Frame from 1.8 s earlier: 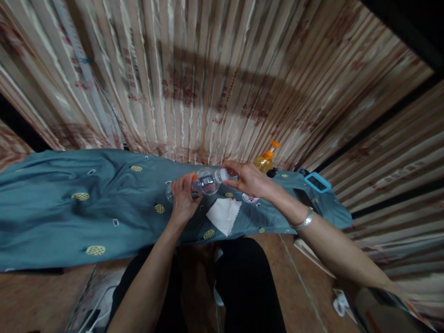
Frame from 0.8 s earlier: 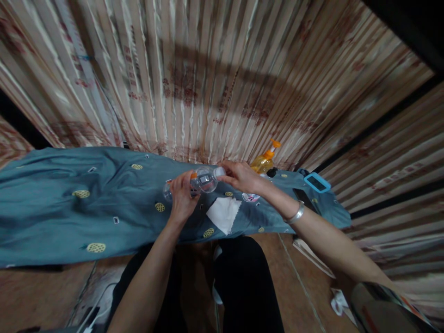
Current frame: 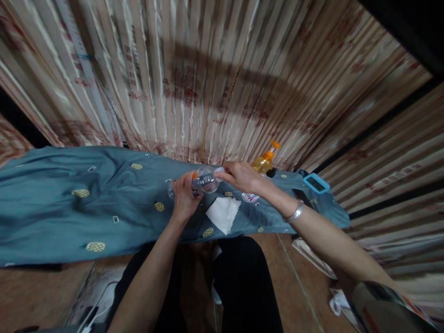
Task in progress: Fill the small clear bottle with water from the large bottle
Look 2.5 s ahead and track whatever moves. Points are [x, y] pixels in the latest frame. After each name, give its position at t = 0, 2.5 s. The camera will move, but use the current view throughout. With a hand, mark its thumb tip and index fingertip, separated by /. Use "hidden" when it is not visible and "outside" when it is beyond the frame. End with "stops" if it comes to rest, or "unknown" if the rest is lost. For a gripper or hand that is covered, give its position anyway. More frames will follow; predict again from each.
large clear plastic bottle with white cap: [197, 184] [209, 184]
white tissue: [223, 214] [209, 187]
left hand: [203, 190]/[195, 172] [211, 199]/[202, 184]
right hand: [215, 174]/[225, 177] [208, 187]/[220, 171]

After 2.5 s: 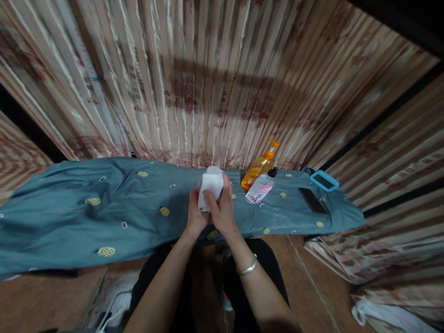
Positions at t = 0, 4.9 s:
large clear plastic bottle with white cap: [211, 187] [141, 177]
white tissue: [210, 190] [187, 211]
left hand: [214, 202]/[204, 188] [162, 187]/[124, 176]
right hand: [208, 190]/[220, 173] [173, 225]/[174, 213]

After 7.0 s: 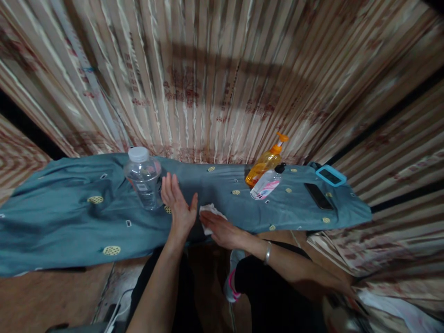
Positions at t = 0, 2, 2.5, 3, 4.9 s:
white tissue: [212, 217] [225, 212] [225, 212] [225, 212] hidden
smartphone: [318, 195] hidden [303, 236] [219, 184] [226, 191]
left hand: [198, 193]/[175, 174] [216, 193]/[198, 175] [258, 217]/[255, 213] [210, 176]/[213, 176] [206, 179]/[221, 183]

